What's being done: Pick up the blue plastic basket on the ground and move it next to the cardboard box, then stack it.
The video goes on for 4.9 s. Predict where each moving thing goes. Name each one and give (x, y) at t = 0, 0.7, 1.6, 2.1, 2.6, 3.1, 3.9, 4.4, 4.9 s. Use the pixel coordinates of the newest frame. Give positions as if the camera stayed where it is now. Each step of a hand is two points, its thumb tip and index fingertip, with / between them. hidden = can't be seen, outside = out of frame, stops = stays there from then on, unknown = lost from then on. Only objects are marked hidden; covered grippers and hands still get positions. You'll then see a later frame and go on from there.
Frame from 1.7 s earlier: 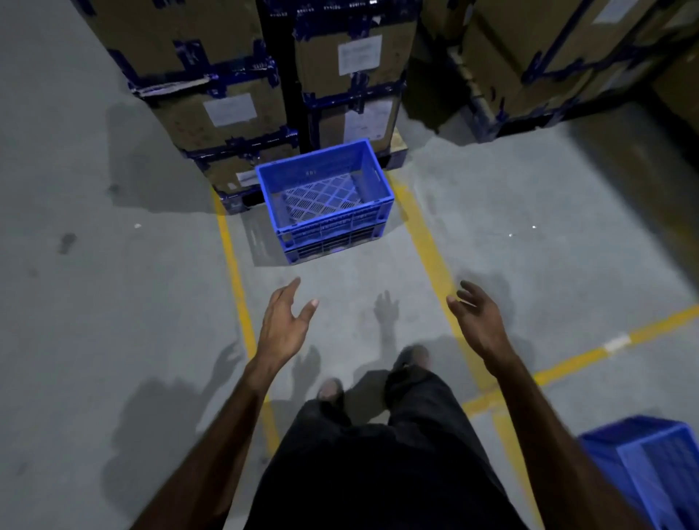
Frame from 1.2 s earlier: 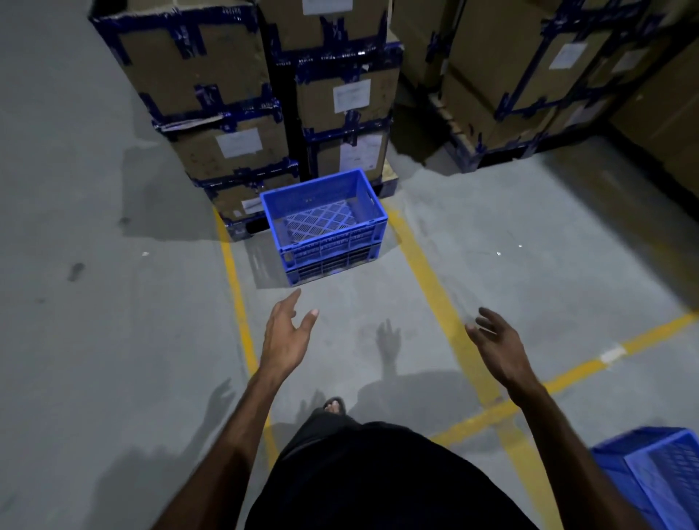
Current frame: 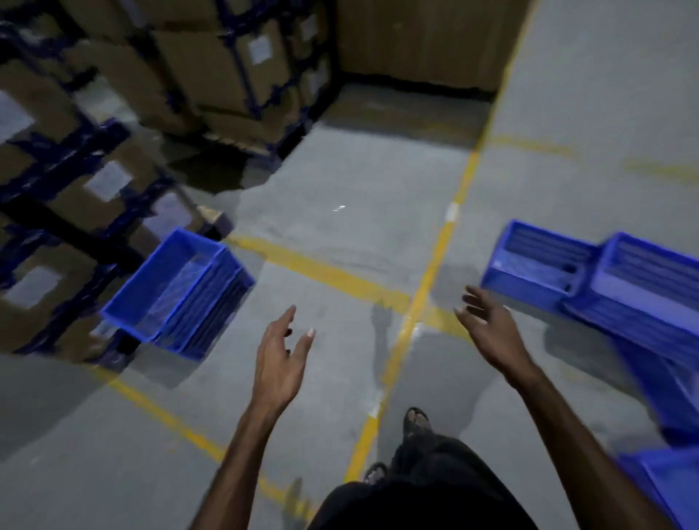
blue plastic basket with solid bottom: (650, 301) (650, 301) (650, 301) (650, 301) (650, 301) (650, 301) (657, 300) (662, 299) (688, 294)
left hand: (309, 330)/(293, 306) (561, 429)/(547, 381) outside outside outside (698, 271)/(673, 258) (614, 272)/(609, 269) (625, 257)/(621, 256) (633, 248)/(644, 241)
right hand: (454, 310)/(463, 289) outside outside outside outside outside outside outside outside

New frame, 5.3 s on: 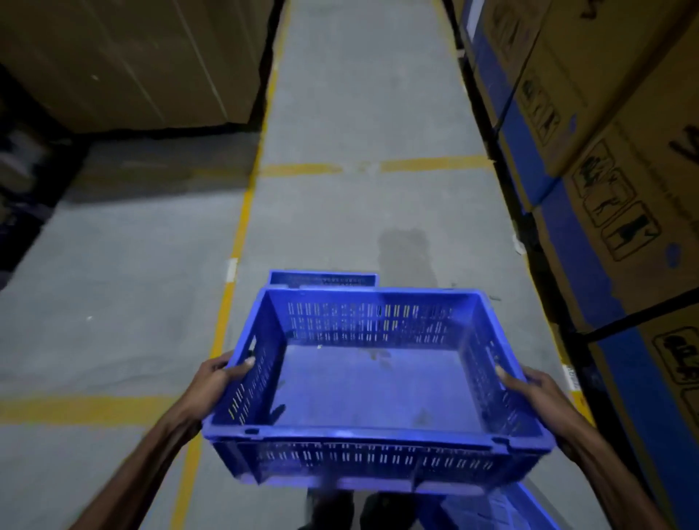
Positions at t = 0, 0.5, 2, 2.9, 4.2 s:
blue plastic basket with solid bottom: (375, 385) (308, 408) outside outside outside
left hand: (251, 367)/(257, 360) (144, 425)/(144, 464) outside outside outside
right hand: (490, 377)/(490, 373) (430, 328)/(433, 377) outside outside outside

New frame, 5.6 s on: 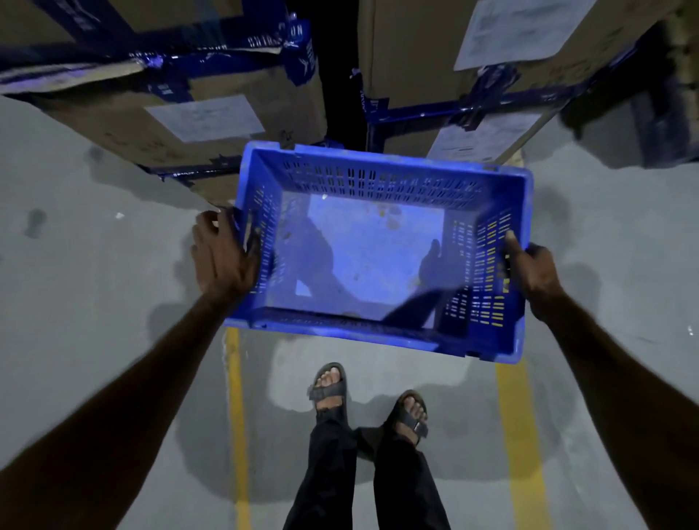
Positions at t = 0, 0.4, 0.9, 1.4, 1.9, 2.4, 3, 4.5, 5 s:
blue plastic basket with solid bottom: (378, 252) (377, 258) (379, 267) (377, 293) (379, 300) (383, 302) (389, 292) (392, 281) (392, 284)
left hand: (257, 233)/(237, 221) (304, 321)/(289, 309) (305, 335)/(296, 328) (270, 332)/(269, 318) (272, 335)/(264, 321) (284, 347)/(279, 335) (299, 348)/(292, 336) (297, 337)/(294, 326) (301, 345)/(298, 330)
right hand: (507, 230)/(500, 260) (502, 317)/(522, 298) (464, 354)/(464, 343) (464, 357)/(460, 342) (476, 358)/(476, 343) (489, 336)/(489, 322) (502, 323)/(498, 310) (503, 315)/(501, 307) (503, 317)/(502, 307)

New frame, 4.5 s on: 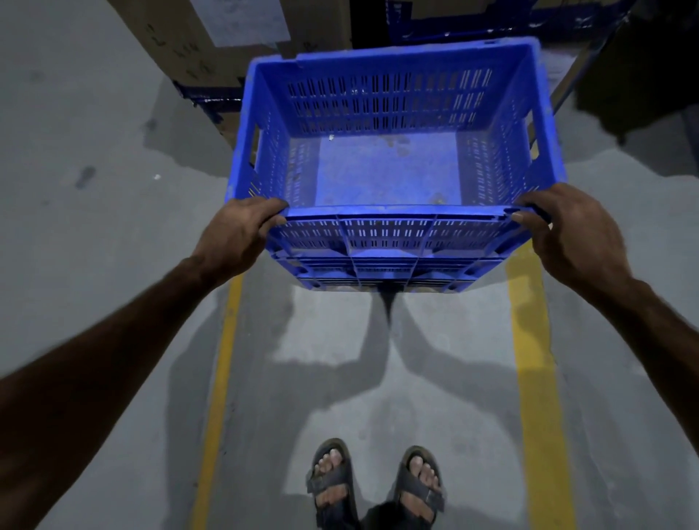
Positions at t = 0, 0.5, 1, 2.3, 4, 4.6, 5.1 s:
left hand: (282, 211)/(283, 210) (285, 215)/(286, 212) (283, 216)/(284, 211) (261, 139)/(246, 128) (269, 146)/(257, 164) (262, 161)/(251, 164) (264, 152)/(250, 161)
right hand: (521, 210)/(520, 208) (520, 204)/(521, 206) (522, 204)/(522, 207) (511, 136)/(524, 142) (524, 141)/(530, 156) stops

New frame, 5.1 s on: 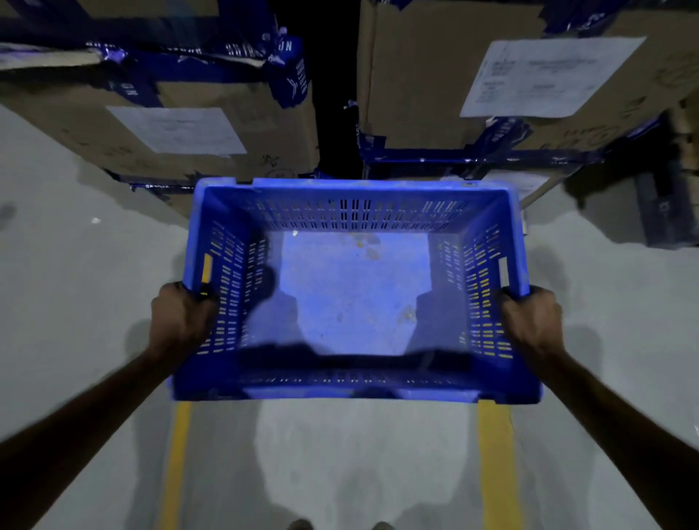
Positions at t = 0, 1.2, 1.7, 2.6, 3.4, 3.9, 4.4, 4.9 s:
left hand: (216, 290)/(199, 300) (249, 514)/(228, 440) (319, 252)/(323, 189) (319, 240)/(340, 177) (289, 360)/(290, 299) outside unknown
right hand: (501, 293)/(505, 305) outside/(447, 463) (352, 456)/(361, 384) (361, 449)/(352, 375) (401, 457)/(427, 389) outside unknown

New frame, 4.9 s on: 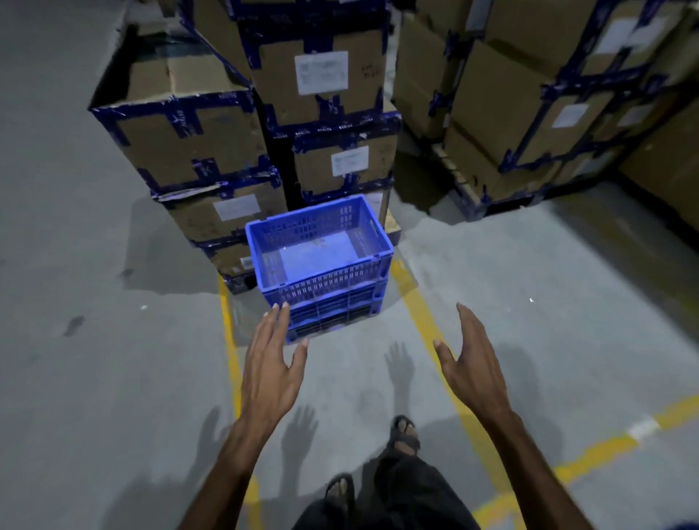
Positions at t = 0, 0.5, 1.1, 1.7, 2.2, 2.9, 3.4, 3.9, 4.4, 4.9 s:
left hand: (303, 339)/(283, 306) (380, 415)/(362, 362) outside outside outside outside outside outside outside outside
right hand: (440, 342)/(462, 308) (578, 497)/(628, 466) outside unknown

